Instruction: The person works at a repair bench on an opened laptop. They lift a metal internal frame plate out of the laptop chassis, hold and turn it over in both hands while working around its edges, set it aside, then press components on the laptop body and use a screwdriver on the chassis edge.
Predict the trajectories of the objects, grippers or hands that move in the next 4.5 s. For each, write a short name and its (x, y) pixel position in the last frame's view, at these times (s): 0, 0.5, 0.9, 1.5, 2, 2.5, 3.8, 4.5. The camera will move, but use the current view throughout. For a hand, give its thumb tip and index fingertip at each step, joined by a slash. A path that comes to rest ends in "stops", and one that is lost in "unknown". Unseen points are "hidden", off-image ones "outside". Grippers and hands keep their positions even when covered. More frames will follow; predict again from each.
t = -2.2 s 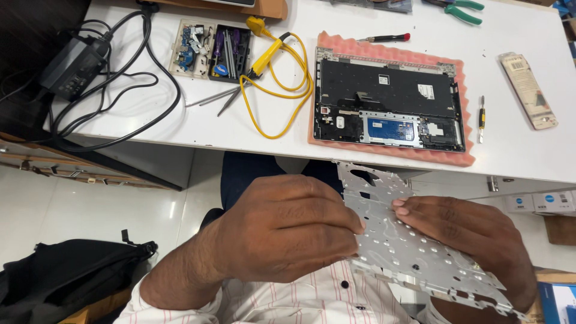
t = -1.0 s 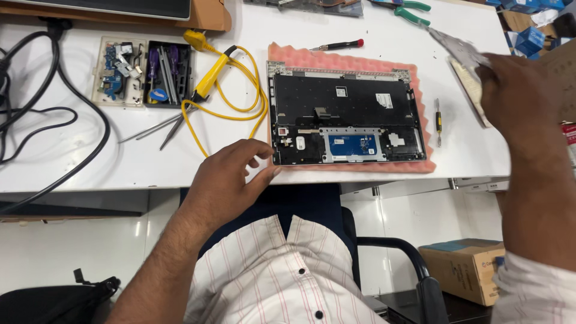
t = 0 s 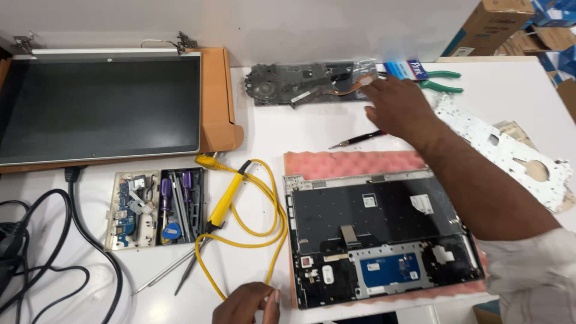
black keyboard in plastic wrap: (315, 86) (299, 73) (302, 59) (293, 112) (305, 124) (312, 152) stops
left hand: (275, 292)/(270, 289) (281, 307)/(275, 305) (284, 301)/(278, 300) (284, 297)/(279, 293) (280, 299)/(276, 294) (282, 293)/(275, 277) (304, 208)/(272, 178) (291, 214)/(292, 193)
right hand: (369, 109)/(366, 89) (353, 83)/(357, 80) (361, 47)/(353, 42) (349, 120)/(347, 114) (339, 143)/(341, 112) (414, 224)/(408, 197) (438, 184)/(450, 173) (442, 180)/(447, 171)

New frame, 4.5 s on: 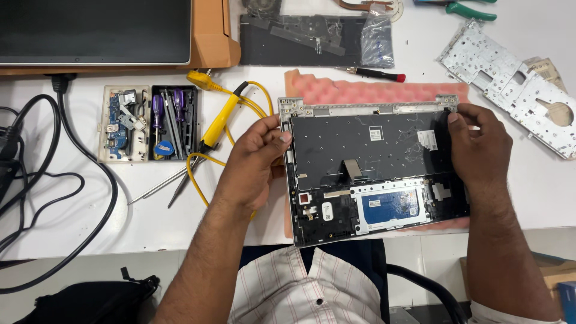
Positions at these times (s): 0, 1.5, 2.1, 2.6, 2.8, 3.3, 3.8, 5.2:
opened laptop chassis: (378, 171) (377, 174) (378, 173) (375, 174) (374, 174) (377, 177) (377, 177) (363, 176)
left hand: (287, 138)/(290, 119) (288, 147)/(289, 127) (288, 143)/(283, 120) (310, 127)/(303, 103) (326, 126)/(318, 121) (327, 141)/(317, 134) (325, 140)/(316, 134) (311, 142)/(300, 132)
right hand: (453, 116)/(460, 108) (339, 138)/(331, 122) (338, 135)/(342, 127) (331, 138)/(337, 130) (332, 136)/(335, 129) (362, 129)/(353, 123) (387, 133)/(375, 125) (368, 139)/(370, 129)

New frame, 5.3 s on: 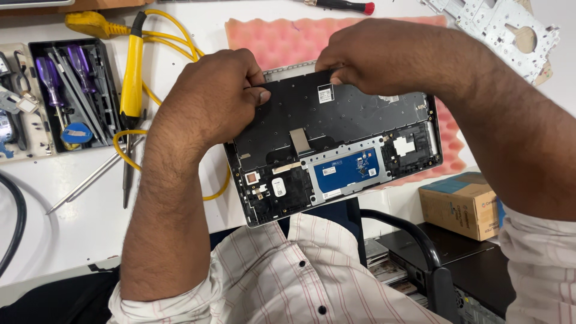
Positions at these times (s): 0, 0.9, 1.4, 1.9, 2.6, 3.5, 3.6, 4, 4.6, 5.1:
opened laptop chassis: (330, 128) (324, 127) (320, 130) (319, 130) (317, 136) (328, 129) stops
left hand: (266, 96)/(252, 87) (314, 91)/(299, 76) (313, 91)/(292, 78) (311, 87)/(288, 70) (313, 94)/(293, 78) (306, 113)/(292, 101) (305, 118)/(291, 107) (306, 120)/(289, 111) (312, 112)/(295, 100) (314, 110)/(298, 100)
right hand: (334, 82)/(327, 72) (338, 74)/(325, 67) (372, 79)/(356, 65) (364, 83)/(357, 61) (372, 66)/(361, 64) (375, 101)/(356, 79) (372, 102)/(357, 80) (378, 101)/(358, 81) (364, 126)/(355, 78) (373, 115)/(358, 83)

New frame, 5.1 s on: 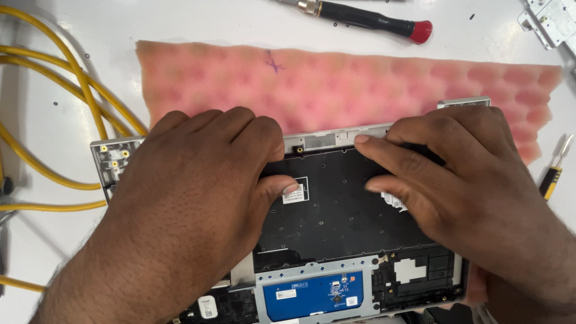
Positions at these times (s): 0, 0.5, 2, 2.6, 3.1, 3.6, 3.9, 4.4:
opened laptop chassis: (299, 227) (298, 226) (300, 223) (296, 221) (296, 209) (283, 201) (280, 206) (276, 214)
left hand: (288, 190)/(267, 165) (290, 188)/(266, 163) (295, 188)/(260, 159) (307, 195)/(265, 157) (289, 137)/(235, 121) (403, 94)/(365, 96) (425, 90)/(406, 94) (422, 103)/(424, 70)
right hand: (382, 202)/(370, 150) (403, 199)/(374, 174) (437, 161)/(401, 134) (464, 99)/(473, 88) (483, 79)/(466, 28) (503, 58)/(469, 15) (498, 63)/(460, 21) (474, 77)/(442, 40)

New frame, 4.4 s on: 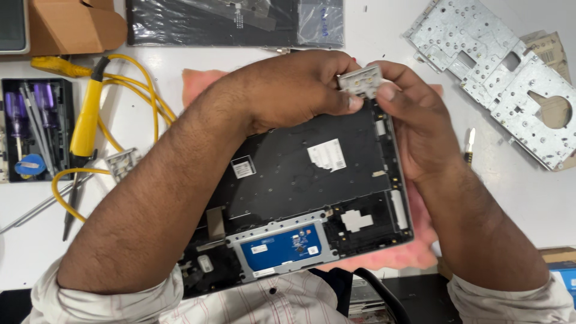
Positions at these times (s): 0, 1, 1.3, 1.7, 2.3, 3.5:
opened laptop chassis: (265, 191) (249, 217) (249, 219) stops
yellow and black pry tool: (469, 153) (479, 164) (434, 117) (419, 142) (418, 161) (431, 164)
left hand: (353, 104)/(358, 89) (342, 140)/(338, 135) (338, 150)/(342, 139) (334, 160)/(352, 144) (327, 161)/(351, 144) (329, 156)/(354, 139)
right hand: (386, 90)/(370, 73) (487, 158)/(487, 146) (446, 117)/(461, 105) (425, 139)/(447, 128) (420, 157)/(439, 143) (434, 160)/(452, 149)

